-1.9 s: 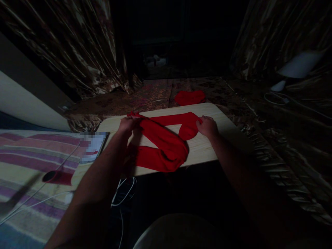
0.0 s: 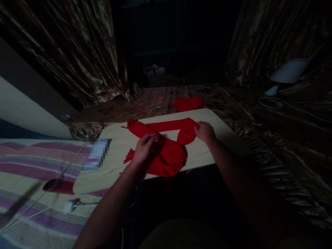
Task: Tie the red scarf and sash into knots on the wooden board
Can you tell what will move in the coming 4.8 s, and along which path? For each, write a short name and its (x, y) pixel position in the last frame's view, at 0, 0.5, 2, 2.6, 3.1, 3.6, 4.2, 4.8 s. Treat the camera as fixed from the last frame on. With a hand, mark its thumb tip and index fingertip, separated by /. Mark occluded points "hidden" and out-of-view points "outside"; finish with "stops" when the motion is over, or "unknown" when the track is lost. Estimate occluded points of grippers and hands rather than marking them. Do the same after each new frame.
red fringed scarf: (170, 149) (165, 147) (165, 147) (165, 147) (163, 145) (160, 143) (176, 148) (175, 146)
left hand: (154, 135)/(156, 134) (131, 137)/(130, 140) (131, 139)/(132, 141) (133, 139)/(135, 140) (135, 139)/(138, 140) (138, 139)/(141, 140) (138, 140)/(140, 140) (164, 154)/(162, 143)
right hand: (196, 126)/(196, 124) (196, 126)/(197, 125) (206, 126)/(204, 125) (172, 133)/(172, 133) (158, 143)/(159, 140) (156, 121)/(154, 117) (195, 127)/(195, 125) (187, 140)/(188, 135)

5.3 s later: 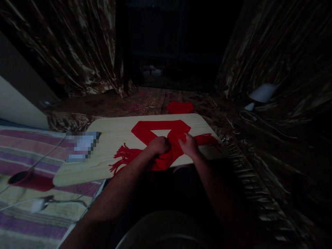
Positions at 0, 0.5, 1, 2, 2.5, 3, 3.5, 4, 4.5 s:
red fringed scarf: (171, 142) (153, 131) (148, 134) (152, 132) (151, 127) (157, 140) (156, 140) (157, 138) (153, 134)
left hand: (171, 145)/(167, 145) (125, 120)/(130, 119) (127, 128)/(133, 125) (125, 128)/(134, 126) (116, 127)/(123, 124) (112, 128)/(120, 124) (109, 129)/(118, 124) (107, 130)/(115, 124) (106, 129)/(112, 123)
right hand: (180, 138)/(180, 137) (183, 135)/(184, 135) (168, 144)/(164, 133) (140, 156)/(139, 148) (191, 113)/(200, 107) (183, 124)/(186, 120) (176, 136)/(177, 131) (186, 131)/(190, 127) (186, 131)/(189, 130)

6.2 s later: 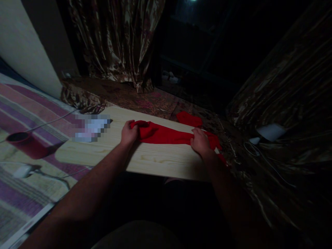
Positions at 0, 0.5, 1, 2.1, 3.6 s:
red fringed scarf: (166, 136) (164, 135) (165, 139) (162, 144) (158, 149)
right hand: (192, 139)/(191, 133) (171, 143)/(169, 143) (174, 139)/(174, 141) (185, 167)/(180, 166) (167, 161)/(168, 161)

